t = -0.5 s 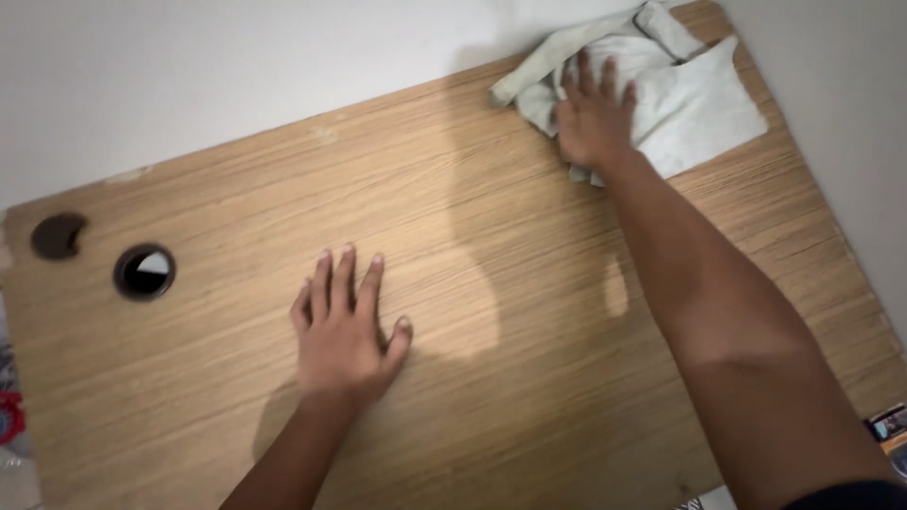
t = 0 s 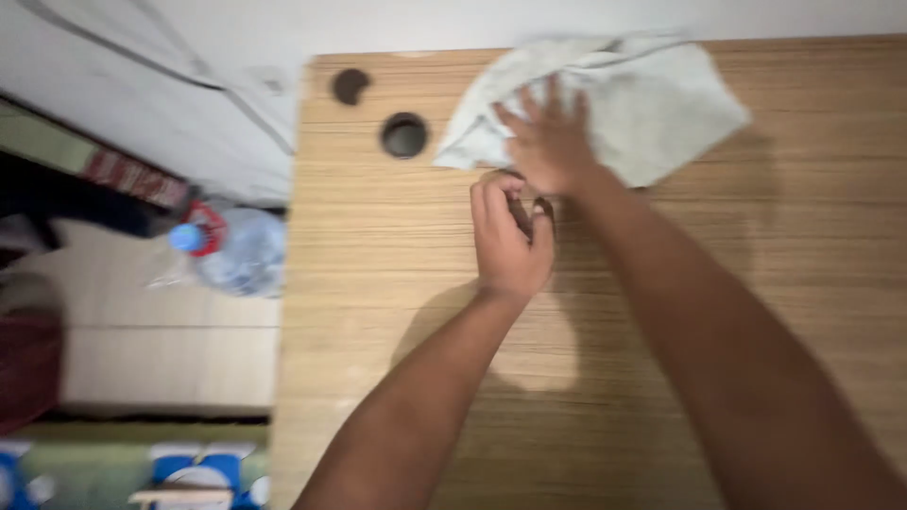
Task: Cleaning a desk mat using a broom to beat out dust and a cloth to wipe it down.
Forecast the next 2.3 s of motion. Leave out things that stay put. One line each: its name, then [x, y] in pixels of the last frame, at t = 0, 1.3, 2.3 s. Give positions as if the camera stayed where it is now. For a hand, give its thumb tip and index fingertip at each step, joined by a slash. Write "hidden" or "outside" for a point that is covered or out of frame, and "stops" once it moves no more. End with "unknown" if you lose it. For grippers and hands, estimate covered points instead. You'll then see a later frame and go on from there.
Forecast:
round black cable grommet cap: [349, 86] [411, 127] [418, 134]
left hand: [540, 219]/[521, 188] [406, 153]/[405, 104] [423, 152]/[420, 124]

